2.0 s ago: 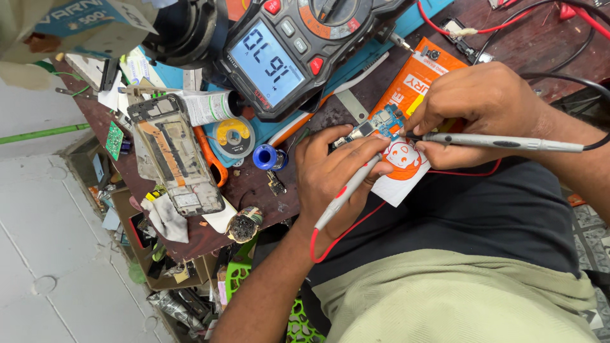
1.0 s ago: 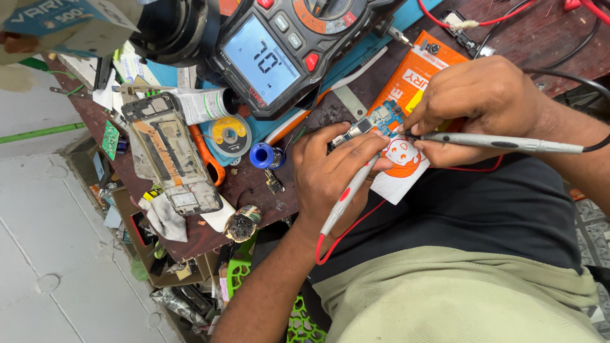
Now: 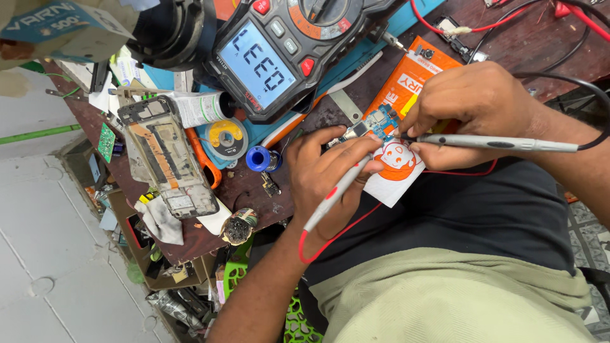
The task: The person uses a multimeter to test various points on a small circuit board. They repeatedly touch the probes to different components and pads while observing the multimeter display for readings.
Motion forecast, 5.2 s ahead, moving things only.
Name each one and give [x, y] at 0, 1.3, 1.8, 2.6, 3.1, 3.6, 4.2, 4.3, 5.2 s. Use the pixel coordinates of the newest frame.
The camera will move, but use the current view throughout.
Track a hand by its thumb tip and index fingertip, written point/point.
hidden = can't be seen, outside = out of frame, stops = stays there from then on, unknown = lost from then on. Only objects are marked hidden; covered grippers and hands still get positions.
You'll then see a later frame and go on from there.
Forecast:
grey multimeter probe with red lead: [336, 192] [339, 193] [341, 193] [342, 191] [339, 194] [309, 233] [314, 224] [319, 219] [312, 200]
grey multimeter probe with black lead: [496, 143] [495, 144] [495, 143] [495, 143] [502, 143] [461, 133] [467, 138] [466, 144] [460, 179]
blue phone circuit board: [359, 130] [359, 129] [360, 130] [360, 129] [360, 131] [335, 133] [352, 114] [354, 113] [350, 110]
left hand: [386, 165]/[377, 141] [389, 165]/[378, 142] [389, 165]/[378, 144] [390, 166]/[377, 144] [388, 169]/[376, 144] [348, 202]/[338, 162] [352, 180]/[338, 146] [356, 167]/[341, 137] [357, 156]/[350, 124]
right hand: [421, 149]/[429, 134] [420, 150]/[424, 137] [419, 150]/[423, 137] [418, 151]/[423, 138] [423, 151]/[429, 138] [401, 138]/[406, 109] [414, 127]/[419, 109] [411, 129]/[423, 114] [405, 188]/[403, 162]

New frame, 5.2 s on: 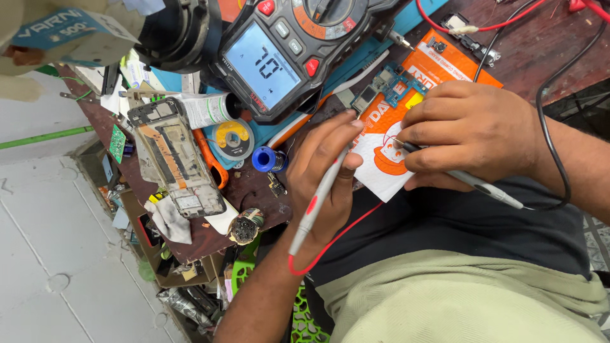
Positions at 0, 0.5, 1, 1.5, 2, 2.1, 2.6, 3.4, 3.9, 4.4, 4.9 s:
grey multimeter probe with red lead: [317, 200] [306, 215] [300, 226] [304, 223] [308, 215] [308, 211] [315, 210] [304, 193] [314, 193] [319, 193] [319, 196]
grey multimeter probe with black lead: [469, 179] [469, 155] [460, 140] [467, 138] [475, 140] [487, 158] [476, 162] [454, 151] [504, 166] [491, 157] [495, 152]
blue phone circuit board: [356, 110] [356, 112] [357, 123] [375, 123] [379, 125] [379, 124] [392, 115] [392, 105] [395, 96] stops
orange and white packet: [405, 116] [407, 116] [409, 120] [414, 127] [422, 124] [422, 124] [423, 115] [415, 112] [419, 109] stops
left hand: [362, 156]/[355, 124] [351, 170]/[337, 136] [338, 180]/[332, 150] [343, 181]/[343, 149] [355, 180]/[356, 147] [357, 176]/[358, 148] [367, 182]/[368, 146] [347, 152]/[348, 139] [357, 157]/[361, 147] [362, 154]/[364, 144] [364, 156]/[366, 146]
right hand: [412, 189]/[410, 162] [406, 138]/[428, 117] [419, 115]/[432, 107] [421, 108]/[447, 105] [433, 111]/[449, 97] [430, 139]/[439, 126] [418, 143]/[429, 133] [405, 127]/[422, 117] [428, 148]/[419, 129] [412, 154]/[407, 140] [419, 154]/[414, 142]

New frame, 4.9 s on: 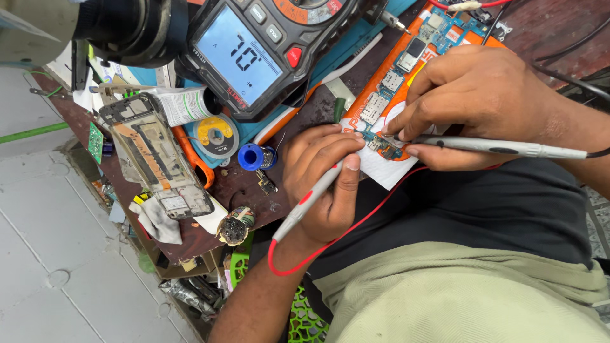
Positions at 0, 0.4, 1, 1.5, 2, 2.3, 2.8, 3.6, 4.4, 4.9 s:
grey multimeter probe with red lead: [310, 198] [320, 202] [321, 203] [323, 203] [332, 210] [332, 210] [323, 206] stops
grey multimeter probe with black lead: [498, 147] [496, 145] [489, 146] [489, 150] [487, 155] [487, 155] [490, 148] [489, 152] [513, 140] [508, 143]
left hand: [357, 155]/[359, 143] [364, 158]/[368, 144] [365, 157]/[369, 142] [367, 157]/[369, 143] [371, 157]/[373, 144] [371, 157]/[372, 144] [367, 157]/[368, 144] [370, 156]/[369, 143] [371, 165]/[374, 154] [375, 164]/[378, 155]
right hand: [416, 150]/[411, 137] [414, 149]/[419, 135] [411, 150]/[416, 134] [408, 152]/[404, 135] [405, 152]/[395, 132] [404, 152]/[396, 133] [411, 150]/[416, 135] [405, 152]/[400, 136] [422, 153]/[421, 141] [420, 160]/[410, 143]

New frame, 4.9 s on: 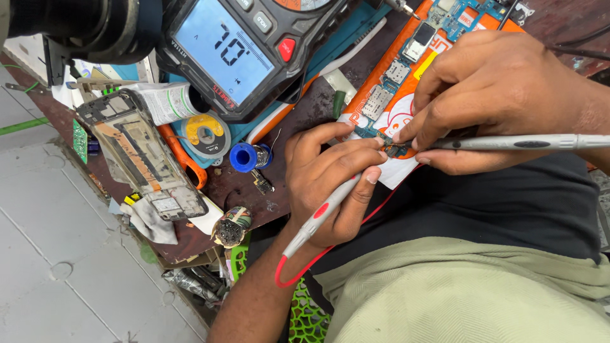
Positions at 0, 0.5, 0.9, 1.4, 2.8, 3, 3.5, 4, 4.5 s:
grey multimeter probe with red lead: [323, 212] [326, 212] [334, 220] [347, 230] [329, 233] [342, 239] [347, 238] stops
grey multimeter probe with black lead: [526, 143] [524, 136] [524, 134] [522, 133] [544, 125] [542, 127] [542, 128] [540, 135] [540, 137]
left hand: [378, 167]/[381, 157] [381, 166]/[381, 157] [385, 170]/[383, 158] [391, 175]/[389, 165] [391, 186]/[390, 167] [399, 191]/[399, 176] [397, 191]/[398, 176] [395, 185]/[397, 171] [395, 185]/[397, 171]
right hand: [427, 160]/[417, 142] [426, 158]/[416, 141] [427, 158]/[421, 141] [426, 155]/[423, 139] [445, 148]/[452, 144] [444, 150]/[449, 143] [442, 156]/[449, 145] [439, 157]/[445, 146] [437, 155]/[444, 146]

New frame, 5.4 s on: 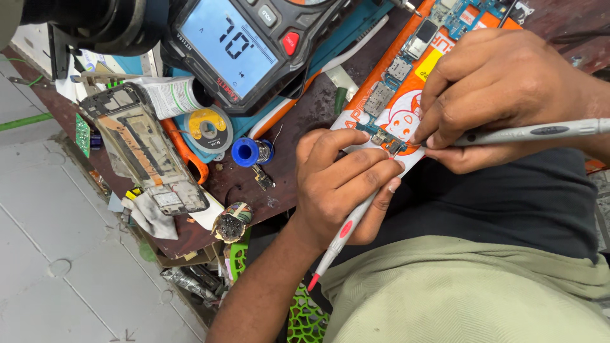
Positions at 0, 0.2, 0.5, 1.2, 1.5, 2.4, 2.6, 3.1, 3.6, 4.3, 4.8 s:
grey multimeter probe with red lead: [348, 230] [347, 230] [348, 231] [322, 221] [321, 223] [324, 221] [324, 221] [325, 222] [324, 223] [324, 224] [317, 226]
grey multimeter probe with black lead: [541, 131] [537, 131] [539, 130] [538, 127] [539, 128] [537, 131] [539, 131] [543, 75] [533, 87] [569, 44] [555, 27]
blue phone circuit board: [397, 71] [398, 71] [398, 72] [396, 72] [397, 72] [398, 72] [397, 72] [397, 72] [397, 73] [397, 74] [388, 81]
left hand: [396, 182]/[398, 167] [396, 182]/[398, 168] [396, 183]/[398, 169] [365, 165]/[369, 152] [366, 167]/[370, 154] [368, 168]/[373, 157] [368, 167]/[373, 157] [367, 168]/[372, 158] [367, 169]/[372, 158] [366, 170]/[370, 158] [362, 173]/[365, 161]
right hand: [434, 153]/[440, 142] [434, 154]/[438, 143] [437, 155]/[441, 145] [437, 155]/[443, 142] [437, 154]/[447, 144] [436, 152]/[443, 144] [438, 154]/[445, 144] [445, 104]/[450, 77] [453, 84]/[474, 59] [514, 50]/[527, 43] [480, 33]/[484, 17]

